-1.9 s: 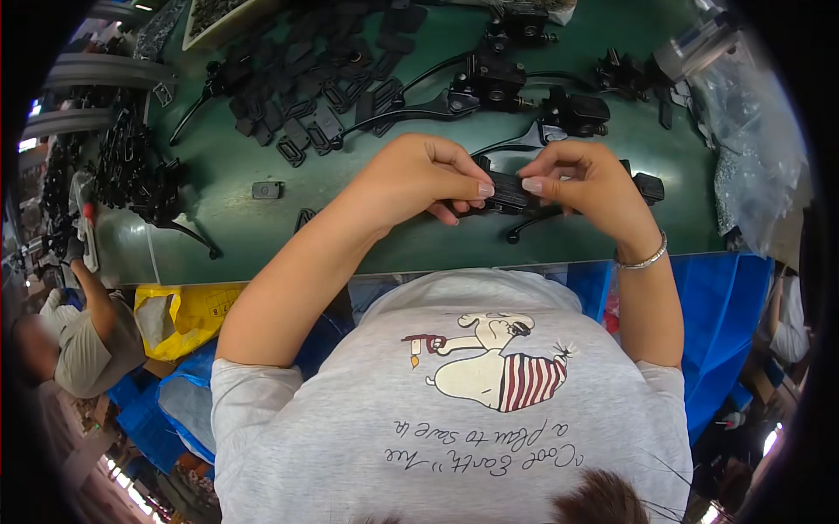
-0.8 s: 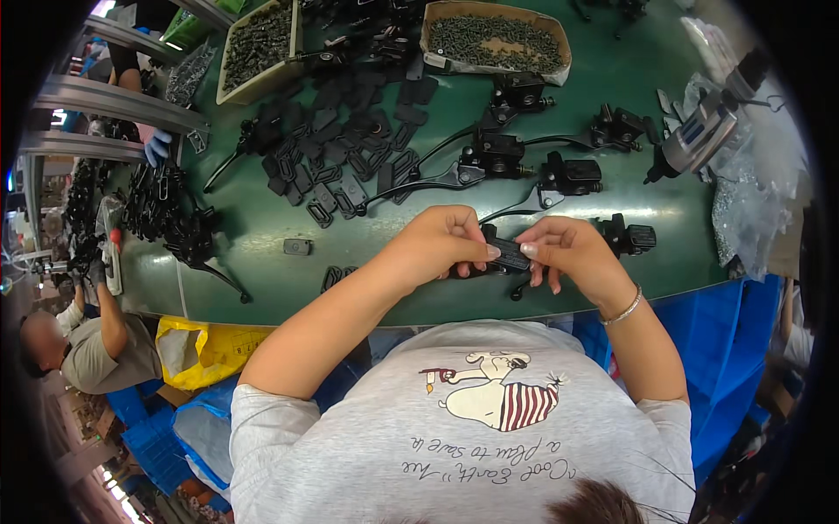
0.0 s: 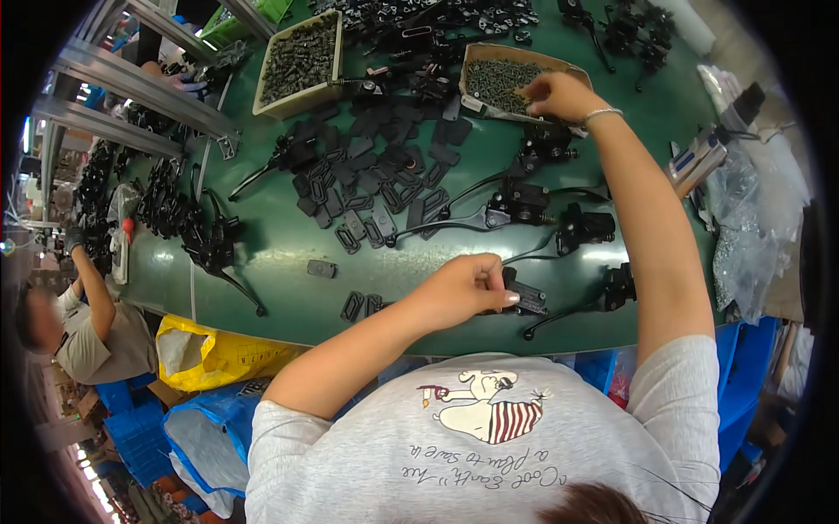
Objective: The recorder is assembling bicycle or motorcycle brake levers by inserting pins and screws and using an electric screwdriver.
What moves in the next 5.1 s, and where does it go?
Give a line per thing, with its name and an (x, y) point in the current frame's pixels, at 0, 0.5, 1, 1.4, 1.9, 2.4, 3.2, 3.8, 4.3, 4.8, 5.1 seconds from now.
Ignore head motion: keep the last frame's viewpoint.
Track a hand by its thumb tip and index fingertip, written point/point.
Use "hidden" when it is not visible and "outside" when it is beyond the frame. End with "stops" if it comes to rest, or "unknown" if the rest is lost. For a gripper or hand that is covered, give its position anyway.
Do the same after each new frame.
black brake lever assembly with reservoir: (616, 286) (616, 286) (616, 286) (616, 286) (616, 286) (616, 286) (616, 286) (616, 286) (616, 286) (637, 281) (631, 278)
left hand: (514, 304)/(492, 300) (482, 96)/(483, 90) (491, 88)/(481, 82) (575, 215)/(565, 206) (581, 230)/(572, 217) (592, 237)/(575, 228) (589, 226)/(567, 211) (495, 114)/(487, 101) (559, 175)/(550, 166) (632, 291)/(631, 280) (628, 281)/(625, 270)
right hand: (532, 97)/(531, 89) (530, 88)/(531, 81) (614, 186)/(613, 174) (608, 219)/(606, 211) (600, 216)/(601, 214) (601, 228)/(594, 226) (599, 213)/(592, 217) (522, 113)/(526, 107) (610, 155)/(596, 145) (650, 268)/(639, 262) (651, 265)/(639, 261)

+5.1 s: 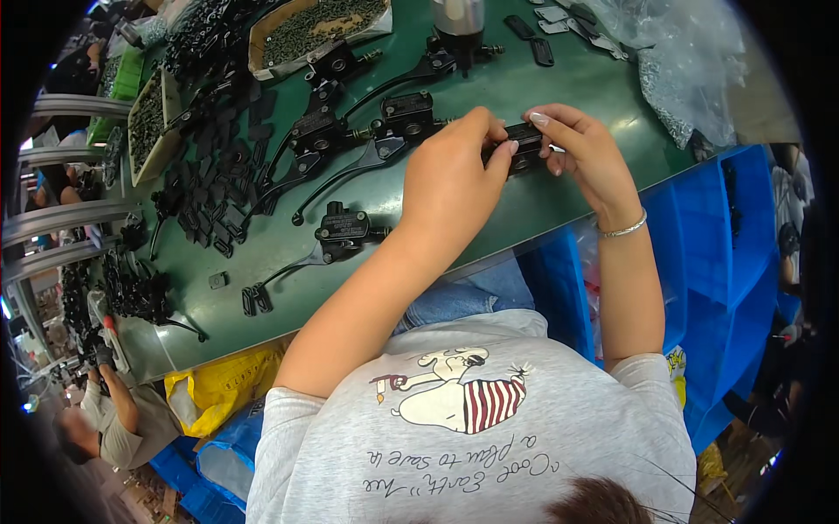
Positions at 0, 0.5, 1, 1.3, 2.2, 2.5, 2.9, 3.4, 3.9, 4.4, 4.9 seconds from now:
silver electric screwdriver: (459, 16) (459, 16) (459, 16) (459, 16) (480, 25) (487, 28) (617, 55) (566, 72) (557, 73) (564, 70) (555, 71)
left hand: (506, 149)/(493, 137) (502, 148)/(490, 140) (496, 152)/(489, 138) (500, 164)/(497, 151) (507, 173)/(500, 166) (515, 176)/(502, 172) (519, 181)/(507, 173) (520, 185)/(507, 174) (521, 184)/(509, 173) (522, 183)/(510, 175) (523, 183)/(505, 180)
right hand: (537, 118)/(524, 121) (532, 126)/(522, 127) (527, 129)/(518, 128) (533, 124)/(518, 128) outside outside (662, 33)/outside (634, 56)/(598, 18) (609, 72)/(582, 28) (646, 115)/(596, 64) (554, 27)/(557, 11)

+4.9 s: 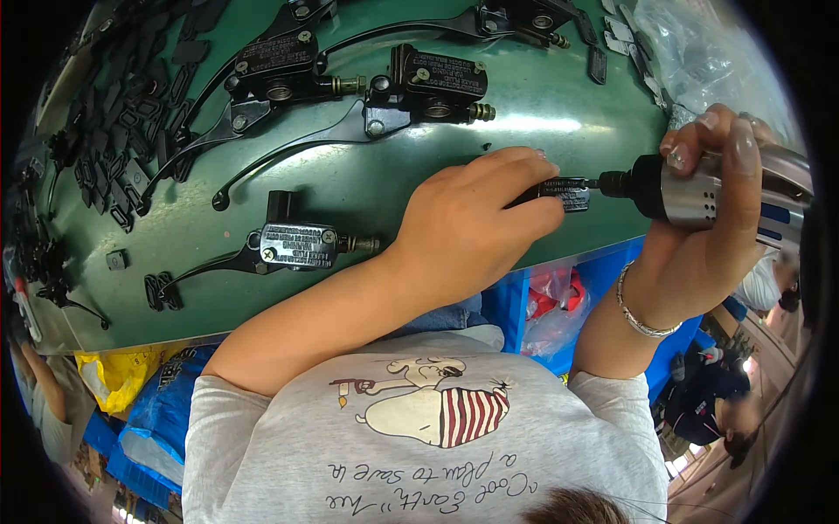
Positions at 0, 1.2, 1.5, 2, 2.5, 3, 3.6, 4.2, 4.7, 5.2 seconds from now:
silver electric screwdriver: (708, 193) (728, 218) (727, 222) (720, 229) (700, 237) (688, 229) (669, 257) outside (526, 236) (457, 223)
black brake lever assembly with reservoir: (286, 246) (286, 246) (286, 246) (286, 246) (286, 246) (286, 246) (286, 246) (286, 246) (313, 236) (317, 238)
black brake lever assembly with reservoir: (556, 194) (555, 190) (559, 189) (556, 193) (554, 194) (553, 195) (556, 194) (552, 200) (398, 252) (398, 252)
left hand: (540, 217)/(526, 213) (535, 214)/(536, 204) (535, 210)/(534, 201) (537, 216)/(537, 196) unknown
right hand: (728, 139)/(725, 111) (740, 286)/(755, 181) (731, 324)/(762, 243) (786, 309)/(795, 230) (788, 299)/(789, 212) (754, 357)/(777, 295) (731, 338)/(728, 261) unknown

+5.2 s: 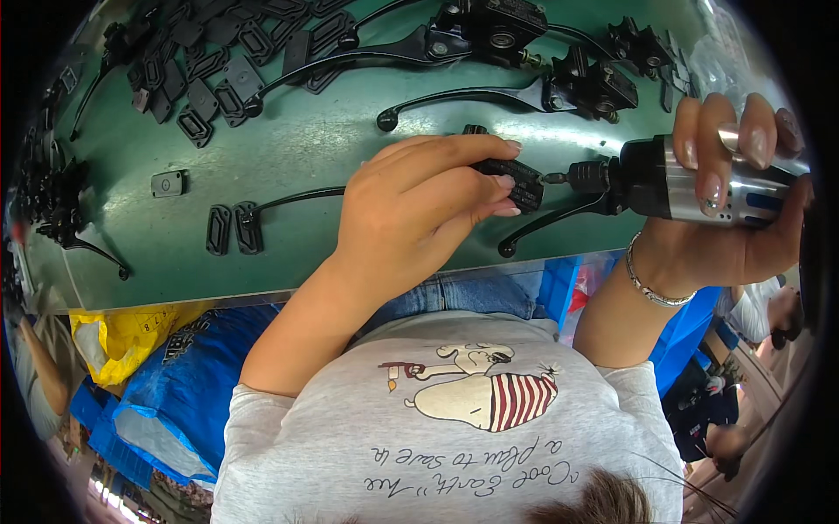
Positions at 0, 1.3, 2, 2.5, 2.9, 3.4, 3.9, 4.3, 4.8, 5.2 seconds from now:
silver electric screwdriver: (695, 181) (700, 200) (696, 246) (719, 238) (700, 214) (679, 218) (647, 217) (620, 223) hidden hidden
black brake lever assembly with reservoir: (498, 183) (493, 180) (513, 191) (515, 192) (505, 190) (499, 190) (502, 188) (510, 193) (494, 177) (489, 177)
left hand: (497, 209)/(490, 193) (471, 186)/(477, 189) (486, 194)/(495, 195) (494, 204)/(500, 194) (504, 209)/(500, 184) (500, 209)/(507, 176) (498, 214)/(517, 159) (495, 208)/(523, 162) (488, 196)/(512, 137) (468, 49)/(492, 16)
right hand: (797, 218)/(774, 142) (787, 323)/(754, 147) unknown

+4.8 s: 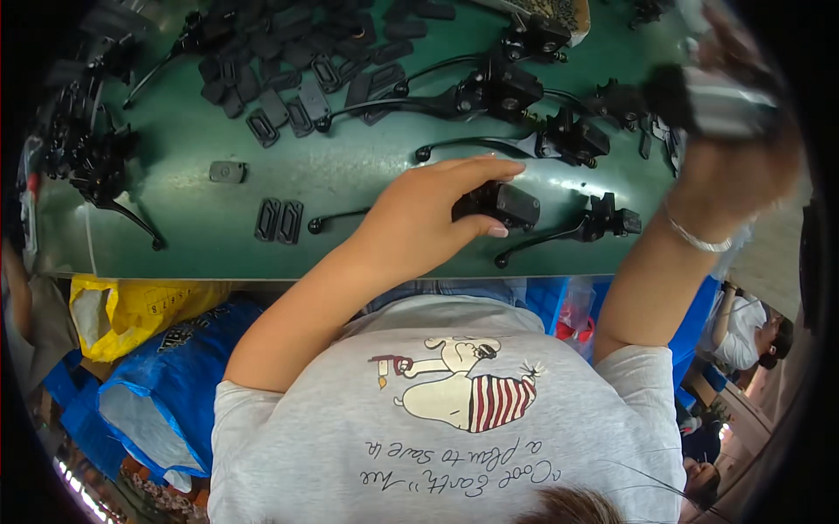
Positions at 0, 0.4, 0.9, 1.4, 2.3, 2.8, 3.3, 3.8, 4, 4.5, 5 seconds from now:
silver electric screwdriver: (714, 102) (659, 52) (648, 61) (640, 57) (633, 50) (626, 51) (628, 51) (642, 55) (641, 59) (633, 51) (644, 47)
black brake lever assembly with reservoir: (498, 89) (515, 96) (521, 98) (522, 98) (525, 99) (523, 98) (524, 102) (524, 100) (520, 100) (515, 100) (514, 104)
left hand: (492, 221)/(513, 178) (488, 109)/(509, 85) (496, 111)/(499, 102) (497, 111)/(502, 101) (496, 111)/(504, 102) (496, 113)/(503, 101) (497, 113)/(501, 102) (496, 117)/(501, 106) (494, 114)/(499, 102) (496, 117)/(498, 103) (505, 121)/(511, 102)

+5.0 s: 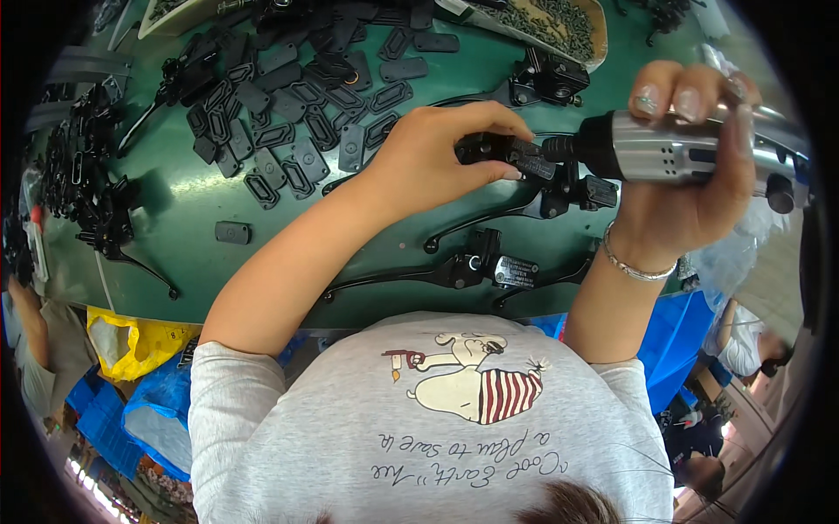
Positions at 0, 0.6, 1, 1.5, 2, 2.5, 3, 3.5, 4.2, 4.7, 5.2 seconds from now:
silver electric screwdriver: (669, 148) (648, 140) (646, 138) (634, 121) (622, 161) (617, 144) (633, 142) (723, 205) (707, 203) stops
black brake lever assembly with reservoir: (516, 156) (506, 151) (509, 151) (509, 155) (513, 161) (518, 158) (514, 158) (481, 148) stops
black brake lever assembly with reservoir: (577, 193) (577, 193) (577, 193) (577, 193) (577, 193) (577, 193) (577, 193) (577, 193) (591, 194) stops
left hand: (506, 173)/(513, 153) (504, 172)/(504, 152) (507, 173)/(508, 146) (512, 182)/(510, 150) (510, 184)/(515, 151) (510, 184)/(522, 143) (513, 184)/(525, 141) (546, 200)/(570, 159) (570, 204)/(572, 198) (576, 203)/(576, 199) (577, 203)/(578, 200)
right hand: (757, 162)/(724, 79) (726, 152)/(705, 89) (725, 146)/(705, 90) (724, 146)/(692, 84) (699, 284)/(702, 194) (712, 209)/(669, 136) (742, 171)/(676, 75) (768, 194)/(765, 161) (735, 194)/(735, 163) stops

